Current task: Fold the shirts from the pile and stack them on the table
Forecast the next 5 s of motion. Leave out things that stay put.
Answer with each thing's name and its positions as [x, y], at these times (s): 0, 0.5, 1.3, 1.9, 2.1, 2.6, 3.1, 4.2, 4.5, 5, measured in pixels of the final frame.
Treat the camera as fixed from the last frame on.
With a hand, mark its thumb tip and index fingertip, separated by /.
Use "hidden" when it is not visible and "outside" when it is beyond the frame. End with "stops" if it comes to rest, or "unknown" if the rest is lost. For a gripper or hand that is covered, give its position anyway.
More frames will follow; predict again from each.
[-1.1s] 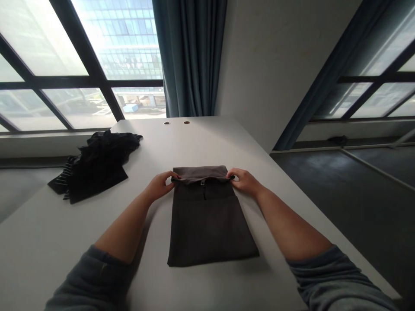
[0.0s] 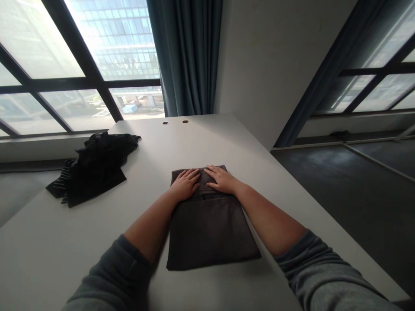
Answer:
gray-brown shirt: [209, 216] [209, 217] [209, 214] [209, 214] [209, 214] [208, 211] [206, 209] [208, 223] [207, 226] [209, 229]
left hand: [199, 184]/[203, 174] [198, 187]/[201, 175] [180, 183]/[177, 176] [182, 186]/[184, 176] [183, 187]/[183, 177] [180, 183]/[182, 172] [180, 181]/[181, 172] [170, 209]/[172, 210] [167, 224]/[171, 227] [164, 244]/[170, 247]
right hand: [207, 184]/[202, 170] [206, 188]/[203, 171] [223, 181]/[221, 172] [223, 184]/[219, 175] [223, 184]/[219, 174] [222, 182]/[217, 172] [223, 179]/[218, 168] [233, 204]/[228, 203] [244, 209]/[234, 211] [248, 218]/[237, 223]

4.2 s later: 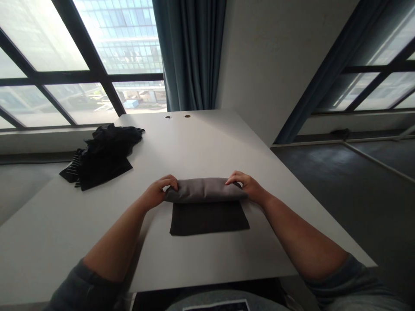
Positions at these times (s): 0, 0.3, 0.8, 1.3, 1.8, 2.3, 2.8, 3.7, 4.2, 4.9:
left hand: [174, 191]/[176, 192] [172, 204]/[176, 205] [169, 219]/[175, 221] [200, 204]/[204, 191] [203, 214]/[204, 194] [174, 192]/[171, 192] [177, 196]/[173, 197] [175, 195]/[171, 194] [177, 198]/[173, 191] [173, 192]/[170, 185]
right hand: [231, 188]/[227, 187] [240, 193]/[231, 194] [244, 201]/[233, 205] [218, 197]/[213, 182] [216, 204]/[213, 188] [241, 189]/[238, 189] [237, 194]/[234, 190] [234, 192]/[238, 188] [231, 195]/[232, 191] [227, 200]/[222, 186]

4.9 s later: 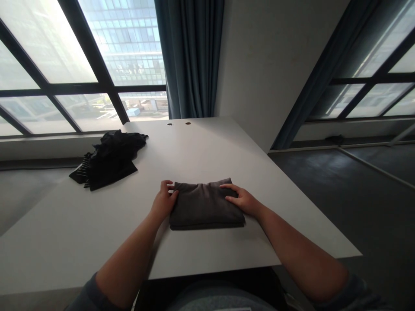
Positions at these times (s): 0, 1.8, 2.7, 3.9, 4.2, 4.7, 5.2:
gray-brown shirt: [206, 205] [233, 143] stops
black polo shirt: [112, 160] [112, 160] [112, 160] [118, 154] [119, 154] [120, 153] [117, 144]
left hand: [176, 191]/[173, 185] [182, 198]/[183, 189] [174, 189]/[175, 183] [128, 152]/[123, 147] [126, 151]/[122, 146] [118, 139]/[113, 136] [110, 118]/[110, 115]
right hand: [226, 197]/[221, 185] [242, 154]/[245, 147] [226, 169]/[228, 163] [216, 178]/[214, 170] stops

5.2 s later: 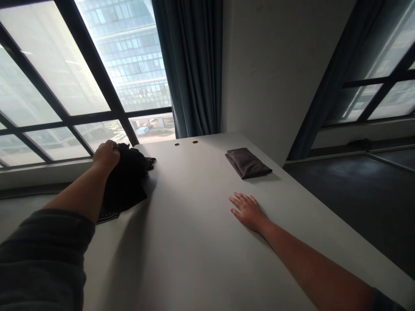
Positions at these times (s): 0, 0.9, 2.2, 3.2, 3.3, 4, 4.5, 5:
black polo shirt: [123, 177] [178, 223] [181, 229] [190, 223] [190, 224] [188, 223] [186, 213] [186, 216]
left hand: [117, 151]/[117, 147] [173, 205]/[174, 202] [176, 198]/[174, 196] [163, 194]/[157, 188] [169, 198]/[162, 192] [154, 196]/[153, 197] [134, 199]/[132, 199] [170, 224]/[173, 219]
right hand: [233, 209]/[229, 198] [243, 177]/[243, 169] [215, 182]/[214, 182] [229, 172]/[228, 170] [226, 176]/[224, 172] [218, 202]/[216, 202] [258, 187]/[257, 185] [229, 215]/[221, 205]

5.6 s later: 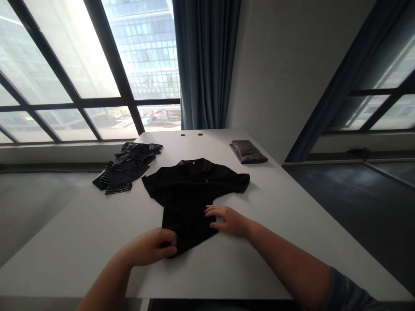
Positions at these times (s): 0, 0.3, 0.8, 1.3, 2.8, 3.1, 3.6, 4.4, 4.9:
black polo shirt: [191, 200] [190, 205] [187, 213] [187, 232] [195, 217] [195, 216] [197, 215] [206, 230] [206, 210]
left hand: [178, 249]/[173, 255] [167, 239]/[174, 225] [138, 237]/[137, 240] [149, 223]/[148, 222] [172, 170]/[172, 170] [175, 208]/[180, 204] [174, 244]/[176, 245] [131, 270]/[140, 271] [154, 211]/[154, 213]
right hand: [210, 228]/[203, 217] [204, 230]/[198, 205] [227, 236]/[224, 238] [227, 211]/[224, 213] [234, 169]/[233, 169] [228, 203]/[216, 199] [249, 222]/[244, 222] [287, 249]/[289, 259] unknown

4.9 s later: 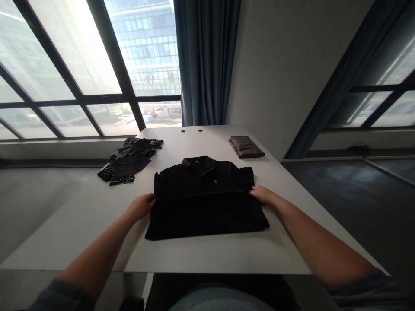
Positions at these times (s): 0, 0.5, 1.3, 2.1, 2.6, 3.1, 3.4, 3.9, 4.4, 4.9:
left hand: [155, 200]/[155, 202] [190, 181]/[192, 180] [198, 183]/[196, 185] stops

